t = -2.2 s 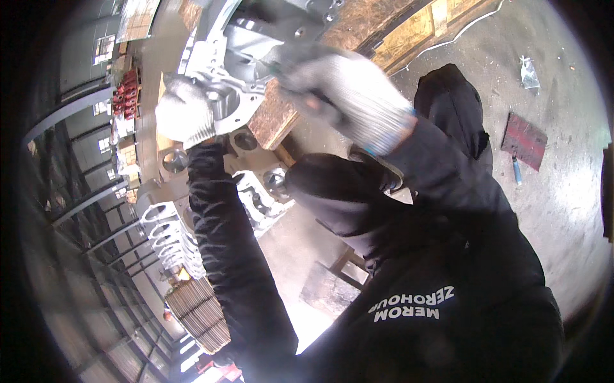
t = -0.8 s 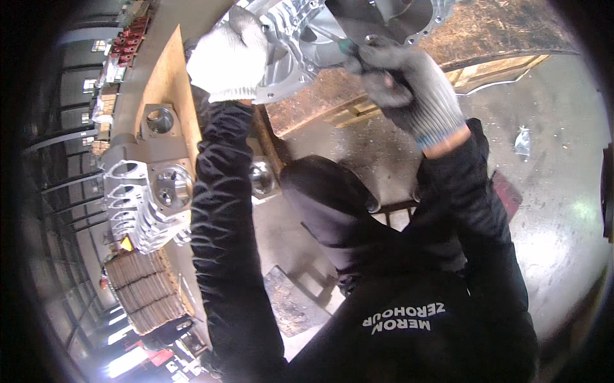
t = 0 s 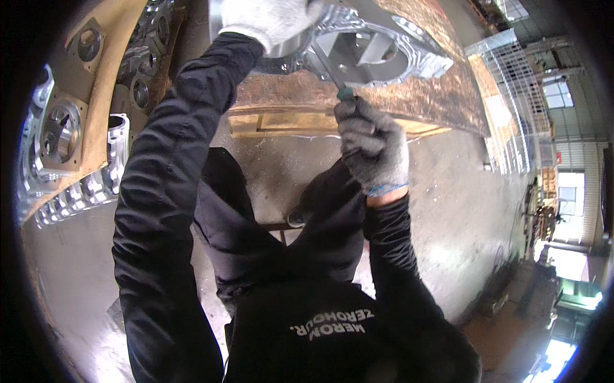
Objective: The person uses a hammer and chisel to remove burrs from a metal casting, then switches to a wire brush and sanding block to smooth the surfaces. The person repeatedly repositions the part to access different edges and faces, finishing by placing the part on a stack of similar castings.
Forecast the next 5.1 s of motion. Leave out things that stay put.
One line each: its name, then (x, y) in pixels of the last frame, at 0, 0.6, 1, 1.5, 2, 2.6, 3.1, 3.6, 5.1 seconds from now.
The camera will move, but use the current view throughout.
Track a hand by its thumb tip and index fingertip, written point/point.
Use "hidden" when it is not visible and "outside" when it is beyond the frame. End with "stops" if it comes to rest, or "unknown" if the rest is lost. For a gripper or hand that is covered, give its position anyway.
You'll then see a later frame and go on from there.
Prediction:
machined aluminum casting: (336, 40) (355, 47) (351, 52) (329, 50) (319, 43) (324, 42) (327, 43) (334, 47) (324, 48)
green-handled metal file: (338, 84) (399, 110) (390, 100) (386, 59) (370, 71) (379, 77) (384, 79) (387, 70) (379, 66)
left hand: outside outside/(299, 0) outside/(294, 3) outside outside outside outside outside/(300, 3) outside
right hand: (364, 96)/(351, 92) (398, 147)/(400, 123) (393, 119)/(391, 103) (382, 69)/(381, 54) (360, 79)/(370, 71) (372, 90)/(377, 81) (380, 97)/(383, 85) (377, 79)/(383, 72) (371, 81)/(371, 73)

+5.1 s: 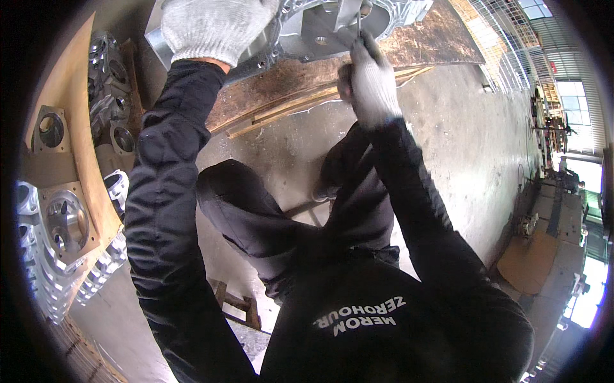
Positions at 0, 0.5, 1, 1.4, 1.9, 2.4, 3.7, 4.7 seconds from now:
machined aluminum casting: (293, 27) (291, 25) (293, 26) (295, 13) (290, 10) (272, 19) (272, 19) (278, 35)
green-handled metal file: (359, 29) (360, 30) (374, 57) (362, 40) (363, 48) (373, 62) (369, 30) (383, 41)
left hand: outside outside outside outside outside/(207, 8) (358, 57)/(364, 36) (388, 47)/(366, 60) outside
right hand: (356, 47)/(352, 37) (356, 44)/(353, 34) (379, 77)/(374, 62) (363, 59)/(360, 44) (361, 73)/(362, 51) (378, 77)/(362, 78) (379, 54)/(375, 57) (400, 49)/(404, 56)

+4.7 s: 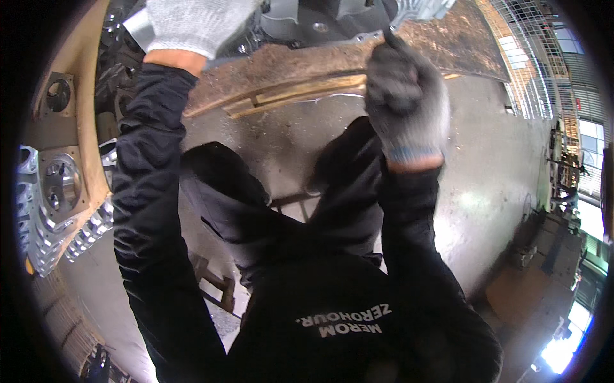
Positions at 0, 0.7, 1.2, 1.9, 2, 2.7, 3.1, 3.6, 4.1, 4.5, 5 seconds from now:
machined aluminum casting: (288, 19) (343, 14) (360, 2) (368, 4) (355, 7) (368, 8) (362, 5) (345, 10) (309, 8) (318, 10) (355, 7)
green-handled metal file: (388, 34) (383, 26) (391, 25) (382, 1) (376, 7) (404, 33) (393, 24) (397, 27) (387, 33) (384, 33) (369, 29)
right hand: (407, 45)/(411, 54) (394, 35)/(398, 44) (411, 39)/(406, 46) (380, 26)/(382, 17) (371, 28)/(368, 21) (438, 53)/(412, 40) (394, 41)/(392, 45) (437, 42)/(439, 53) (400, 37)/(394, 37) (400, 43)/(377, 46) (383, 35)/(364, 53)

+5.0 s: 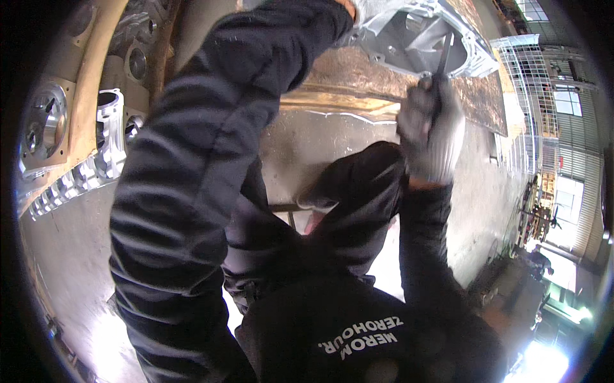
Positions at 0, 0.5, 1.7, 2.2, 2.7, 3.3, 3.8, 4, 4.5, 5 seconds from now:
machined aluminum casting: (413, 40) (411, 42) (392, 17) (408, 19) (402, 11) (404, 23) (405, 16) (407, 20) (392, 14) (389, 11)
green-handled metal file: (441, 69) (450, 67) (462, 113) (450, 113) (433, 123) (479, 162) (484, 97) (480, 104) (470, 92) (472, 114)
left hand: outside outside outside outside outside (348, 2)/outside outside (348, 1)/outside outside outside
right hand: (450, 78)/(431, 88) (451, 70)/(437, 81) (450, 132)/(434, 129) (413, 147)/(401, 141) (405, 137)/(399, 135) (436, 183)/(428, 168) (468, 105)/(450, 96) (459, 112)/(444, 107) (459, 95)/(442, 90) (453, 114)/(451, 110)

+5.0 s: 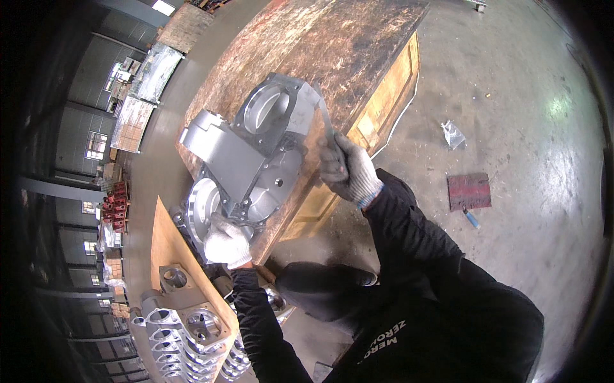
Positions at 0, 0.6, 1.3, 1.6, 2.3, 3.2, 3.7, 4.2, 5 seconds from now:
machined aluminum casting: (248, 161) (246, 164) (238, 174) (242, 167) (231, 181) (242, 165) (233, 174) (244, 169) (237, 184)
green-handled metal file: (327, 124) (329, 130) (452, 167) (463, 214) (460, 220) (460, 220) (460, 220) (460, 220) hidden
blue-handled deburring tool: (471, 218) (471, 218) (471, 218) (471, 218) (471, 213) (372, 88) (247, 83) (287, 213) (270, 249)
left hand: (216, 216)/(219, 220) (218, 215)/(219, 219) (220, 237)/(217, 228) (201, 239)/(196, 231) (184, 241)/(180, 232) (177, 203)/(176, 201) (204, 219)/(205, 212) (228, 215)/(209, 216) (225, 215)/(209, 217)
right hand: (337, 131)/(325, 142) (333, 133)/(326, 153) (452, 176)/(451, 181) (460, 226)/(462, 231) (468, 224)/(471, 223) (365, 93)/(374, 78) (237, 92)/(240, 72) (304, 198)/(296, 182) (286, 228)/(296, 217)

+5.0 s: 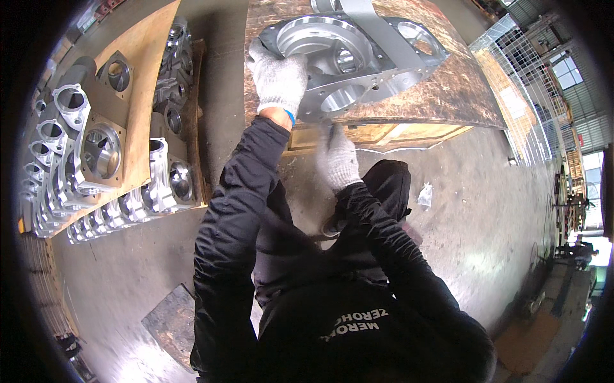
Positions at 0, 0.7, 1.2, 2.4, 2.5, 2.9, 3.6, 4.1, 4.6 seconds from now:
machined aluminum casting: (350, 56) (348, 56) (339, 84) (337, 57) (335, 54) (324, 59) (328, 58) (339, 55) (338, 47)
blue-handled deburring tool: (327, 129) (356, 89) (380, 92) (301, 32) (286, 28) (287, 25) (275, 28) (290, 44) (311, 69)
left hand: (298, 58)/(265, 43) (300, 53)/(265, 43) (290, 52)/(261, 40) (303, 83)/(293, 77) (322, 97)/(287, 74) (323, 109)/(289, 76) (318, 111)/(286, 79) (316, 108)/(285, 80) (315, 106)/(286, 79)
right hand: (319, 128)/(329, 129) (346, 98)/(356, 98) (383, 97)/(381, 97) (318, 34)/(298, 22) (300, 29)/(280, 19) (298, 24)/(287, 20) (293, 17)/(270, 18) (308, 42)/(288, 35) (321, 70)/(312, 50)

